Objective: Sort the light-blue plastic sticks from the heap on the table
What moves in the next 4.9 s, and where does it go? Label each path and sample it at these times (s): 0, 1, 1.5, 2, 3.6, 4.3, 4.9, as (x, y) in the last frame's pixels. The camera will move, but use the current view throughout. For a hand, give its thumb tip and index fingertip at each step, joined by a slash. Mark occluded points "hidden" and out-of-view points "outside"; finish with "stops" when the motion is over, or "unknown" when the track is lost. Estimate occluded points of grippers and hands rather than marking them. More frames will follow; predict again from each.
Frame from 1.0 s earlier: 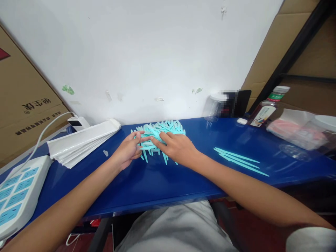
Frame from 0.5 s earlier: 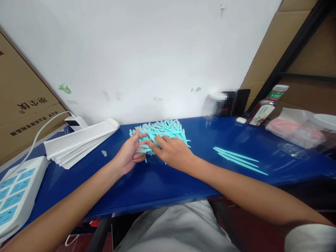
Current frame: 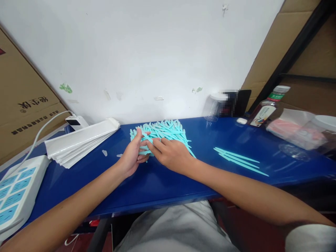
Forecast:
small bunch of light-blue plastic sticks: (239, 160) (239, 160) (239, 160) (239, 160) (239, 160) (239, 160) (227, 151)
handful of light-blue plastic sticks: (145, 146) (154, 140) (156, 144) (153, 140) hidden hidden hidden
left hand: (143, 126)/(152, 135) (140, 126)/(149, 133) (150, 133)/(156, 138) (155, 137)/(153, 134) (138, 132)/(141, 129) (148, 134)/(148, 130) (151, 136)/(149, 131)
right hand: (156, 150)/(150, 145) (161, 133)/(161, 139) (162, 135)/(168, 142) (158, 141)/(162, 143) (166, 126)/(171, 131) (194, 124)/(196, 124) (227, 152)/(232, 154)

